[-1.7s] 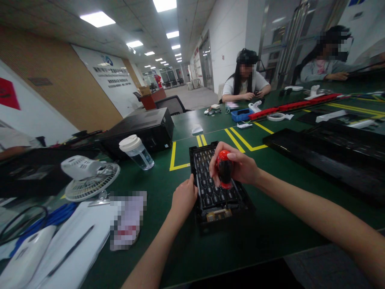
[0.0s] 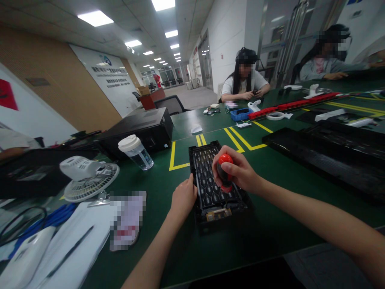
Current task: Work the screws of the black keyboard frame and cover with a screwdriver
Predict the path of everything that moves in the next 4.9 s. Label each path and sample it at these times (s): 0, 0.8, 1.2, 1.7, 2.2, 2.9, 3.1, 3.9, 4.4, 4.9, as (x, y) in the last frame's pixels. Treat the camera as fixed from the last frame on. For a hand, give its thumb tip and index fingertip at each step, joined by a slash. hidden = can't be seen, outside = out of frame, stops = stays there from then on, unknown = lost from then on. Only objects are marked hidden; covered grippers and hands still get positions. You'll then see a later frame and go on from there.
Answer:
right hand: (222, 165)/(222, 166) (214, 162)/(223, 163) (213, 157)/(224, 160) (213, 163)/(221, 159) (224, 155)/(212, 163) (224, 152)/(214, 163) (227, 152)/(217, 162) (227, 157)/(215, 164) (226, 157)/(218, 160) (222, 171)/(226, 164)

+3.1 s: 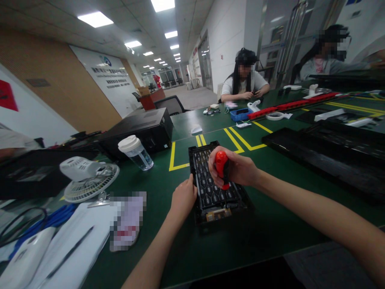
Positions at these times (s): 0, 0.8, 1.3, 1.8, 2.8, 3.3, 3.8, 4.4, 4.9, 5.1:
right hand: (226, 152)/(216, 162) (226, 158)/(214, 164) (225, 158)/(217, 161) (222, 171)/(225, 164) (212, 167)/(226, 164) (209, 169)/(223, 165) (216, 160)/(223, 158) (225, 150)/(217, 161) (224, 147)/(215, 160) (222, 150)/(218, 163)

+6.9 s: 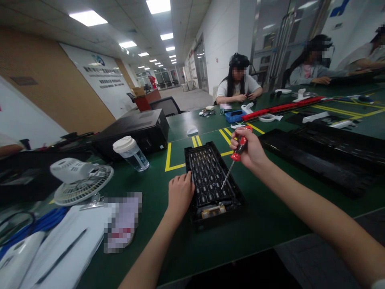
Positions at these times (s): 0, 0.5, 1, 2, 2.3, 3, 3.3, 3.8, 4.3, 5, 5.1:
red and black screwdriver: (238, 153) (239, 164) (240, 162) (249, 161) (250, 161) (251, 162) (252, 163) (251, 163) (249, 163) (214, 167) (210, 168)
left hand: (192, 181)/(191, 172) (212, 187)/(217, 181) (211, 188)/(211, 189) (215, 205)/(213, 198) (216, 206)/(214, 199) (218, 207)/(214, 200) (219, 206)/(215, 200) (218, 206)/(217, 199) (193, 184)/(194, 180) (190, 191)/(193, 182) (190, 191)/(193, 182)
right hand: (237, 132)/(240, 132) (238, 147)/(241, 149) (243, 145)/(244, 147) (261, 140)/(259, 144) (263, 141)/(260, 145) (263, 142)/(260, 146) (269, 142)/(264, 146) (271, 145)/(264, 149) (265, 146)/(261, 148) (215, 152)/(216, 153) (208, 155)/(209, 155)

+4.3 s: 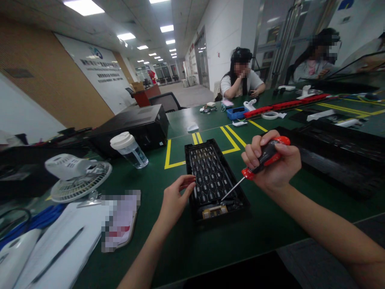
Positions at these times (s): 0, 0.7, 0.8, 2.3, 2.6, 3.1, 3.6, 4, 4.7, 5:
red and black screwdriver: (257, 164) (219, 167) (214, 167) (197, 176) (193, 178) (185, 180) (187, 180) (184, 183) (183, 183) (181, 185)
left hand: (195, 184)/(196, 179) (191, 190)/(194, 181) (191, 190)/(194, 181) (189, 192)/(193, 183) (188, 192)/(193, 184) (189, 193)/(190, 188) (189, 192)/(192, 186) (190, 192)/(192, 188) (190, 192)/(192, 187) (189, 191)/(192, 184)
right hand: (277, 145)/(273, 147) (220, 150)/(221, 151) (212, 153)/(213, 153) (190, 169)/(190, 167) (185, 175)/(186, 171) (171, 185)/(173, 177) (186, 166)/(179, 172) (184, 170)/(175, 175) (176, 178)/(182, 174) (170, 186)/(179, 176)

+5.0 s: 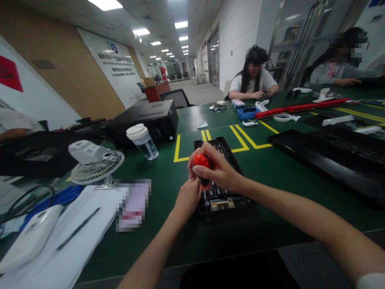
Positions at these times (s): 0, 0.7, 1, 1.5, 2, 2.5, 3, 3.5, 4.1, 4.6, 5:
red and black screwdriver: (203, 172) (203, 171) (203, 168) (205, 165) (207, 163) (205, 165) (204, 167) (202, 170) (204, 169) stops
right hand: (193, 171)/(200, 164) (191, 176)/(203, 163) (192, 167)/(203, 156) (191, 160)/(189, 153) (193, 157)/(195, 154) (206, 149)/(198, 155) (200, 153)/(195, 156) (193, 168)/(192, 164) (190, 166)/(200, 162) (191, 177)/(187, 157) (199, 160)/(195, 161)

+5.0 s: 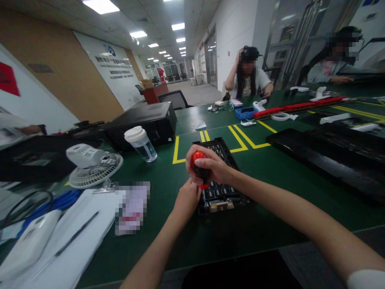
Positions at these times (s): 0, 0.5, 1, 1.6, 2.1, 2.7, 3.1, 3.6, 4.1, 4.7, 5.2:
right hand: (195, 163)/(192, 164) (196, 163)/(189, 165) (194, 164)/(190, 165) (189, 171)/(189, 168) (182, 173)/(195, 171) (186, 168)/(196, 165) (184, 167)/(185, 161) (203, 154)/(190, 157) (202, 159)/(191, 158) (202, 163)/(194, 159) (200, 169)/(200, 162)

